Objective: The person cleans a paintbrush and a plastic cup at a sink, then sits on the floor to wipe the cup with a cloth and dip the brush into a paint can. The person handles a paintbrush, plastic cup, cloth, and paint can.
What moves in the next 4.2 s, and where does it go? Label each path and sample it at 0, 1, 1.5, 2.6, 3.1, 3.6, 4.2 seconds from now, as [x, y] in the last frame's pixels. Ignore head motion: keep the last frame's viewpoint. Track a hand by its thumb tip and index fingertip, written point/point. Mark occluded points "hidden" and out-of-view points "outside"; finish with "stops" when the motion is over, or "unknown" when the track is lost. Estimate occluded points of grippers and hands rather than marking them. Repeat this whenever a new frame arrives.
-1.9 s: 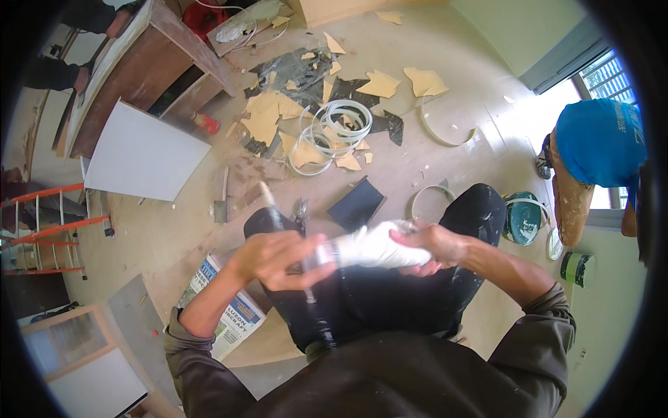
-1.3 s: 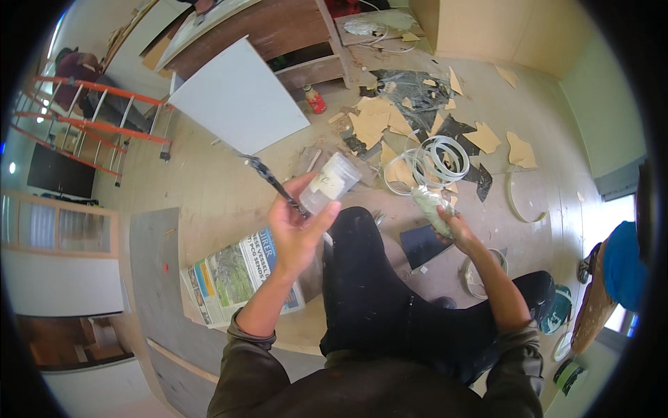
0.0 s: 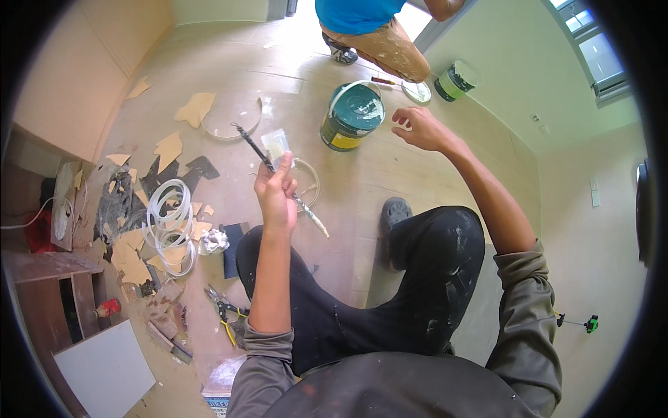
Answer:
black-handled paintbrush: [281, 180] [321, 153] [319, 164] [287, 115] [274, 131] [285, 129] [284, 127]
clear plastic cup: [277, 147] [338, 148] [339, 154] [311, 109] [292, 107] [299, 108] [299, 114]
left hand: [286, 157]/[280, 153] [350, 160]/[328, 149] [351, 165]/[328, 153] [317, 121]/[298, 109] [306, 111]/[277, 107] [316, 107]/[290, 103] [312, 107]/[290, 107]
right hand: [396, 129]/[393, 118] [338, 91]/[335, 90] [337, 94]/[335, 94] [345, 115]/[335, 118] [349, 107]/[330, 111] [355, 120]/[348, 133] [353, 121]/[347, 129]

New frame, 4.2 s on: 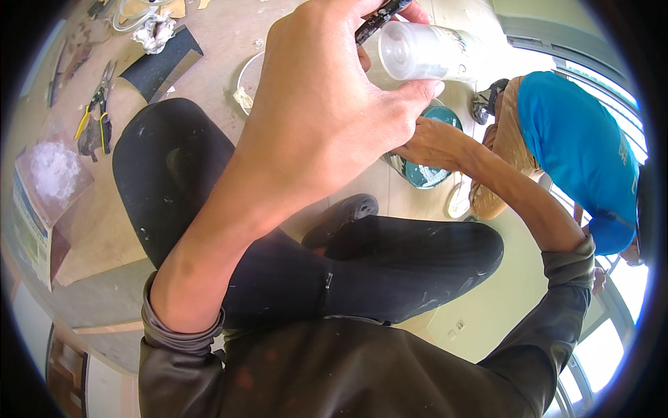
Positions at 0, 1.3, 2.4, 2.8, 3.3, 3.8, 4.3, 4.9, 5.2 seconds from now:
black-handled paintbrush: [378, 21] [403, 35] [322, 36] [344, 154] [501, 180] [493, 195] [486, 197] [487, 192] [491, 191]
clear plastic cup: [428, 52] [453, 58] [405, 66] [472, 11] outside [412, 142] [424, 175] [437, 177] [444, 186]
round green paint can lid: [428, 147] [450, 223] [302, 148] stops
left hand: [461, 84]/[440, 26] [467, 77]/[454, 37] [397, 65]/outside [557, 122]/outside outside [438, 184]/[442, 150] [450, 195]/[450, 185] [460, 195]/[456, 187] [443, 201]/[458, 198]
right hand: [410, 147]/[397, 142] [453, 265]/[452, 254] [348, 169]/[348, 134] [389, 231]/[383, 180] [509, 191]/[504, 183] [522, 213]/[519, 203] [515, 216]/[511, 205] [516, 210]/[513, 198] [516, 209]/[512, 196]

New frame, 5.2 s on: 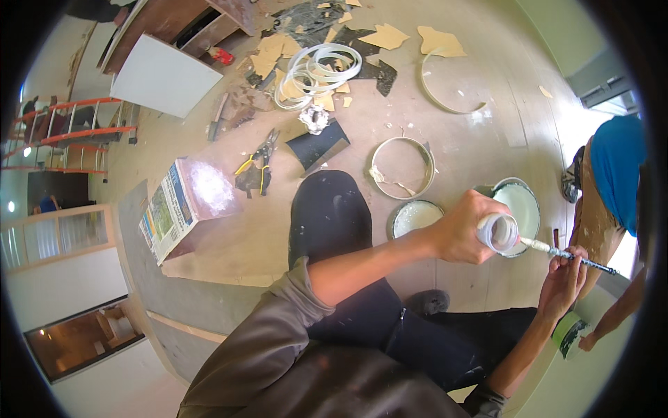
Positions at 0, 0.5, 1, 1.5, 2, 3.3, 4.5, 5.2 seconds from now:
black-handled paintbrush: [562, 253] [552, 254] [421, 216] [410, 227] [400, 235] stops
clear plastic cup: [498, 232] [401, 116] [312, 183] [316, 199] hidden hidden [338, 218] hidden
ring of white edging strip: [402, 167] [402, 167] [402, 167] [402, 167] [402, 167] [397, 111] [384, 98] [396, 108]
small grey laminate shard: [426, 146] hidden hidden hidden hidden hidden [422, 149] [434, 175]
left hand: [499, 245]/[508, 239] [434, 127]/[424, 109] [323, 186]/[317, 176] [331, 205]/[324, 193] [347, 225]/[347, 212] [381, 107]/[381, 80] [358, 97]/[355, 101] [336, 230]/[329, 208]
right hand: [579, 261]/[575, 249] [564, 244]/[560, 240] [423, 228]/[428, 227] [400, 241]/[404, 239] [406, 243]/[410, 243] [431, 112]/[435, 99] [421, 156]/[430, 151] [437, 177]/[437, 169]

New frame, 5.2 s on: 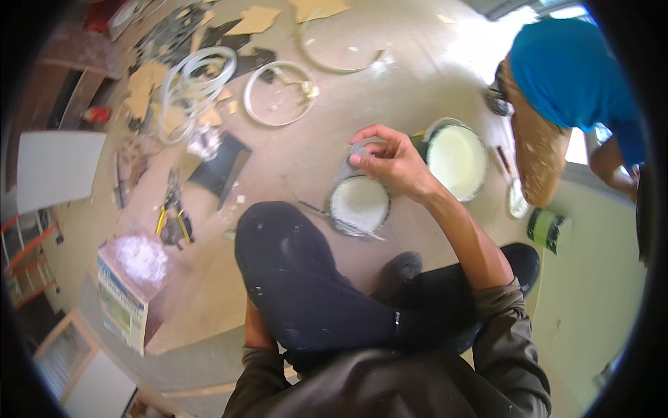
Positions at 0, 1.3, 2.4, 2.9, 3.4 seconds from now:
clear plastic cup: hidden [420, 169] [469, 176] [476, 175] [479, 176]
small grey laminate shard: [353, 162] [450, 171] [486, 180] [492, 184] [497, 188]
left hand: [276, 247]/[258, 229] [413, 181]/[413, 148] [461, 185]/[467, 160] [463, 186]/[474, 159] [462, 183]/[478, 158]
right hand: [356, 160]/[351, 149] [458, 168]/[455, 162] [499, 194]/[499, 181] [503, 211]/[504, 192] [503, 216]/[507, 200]

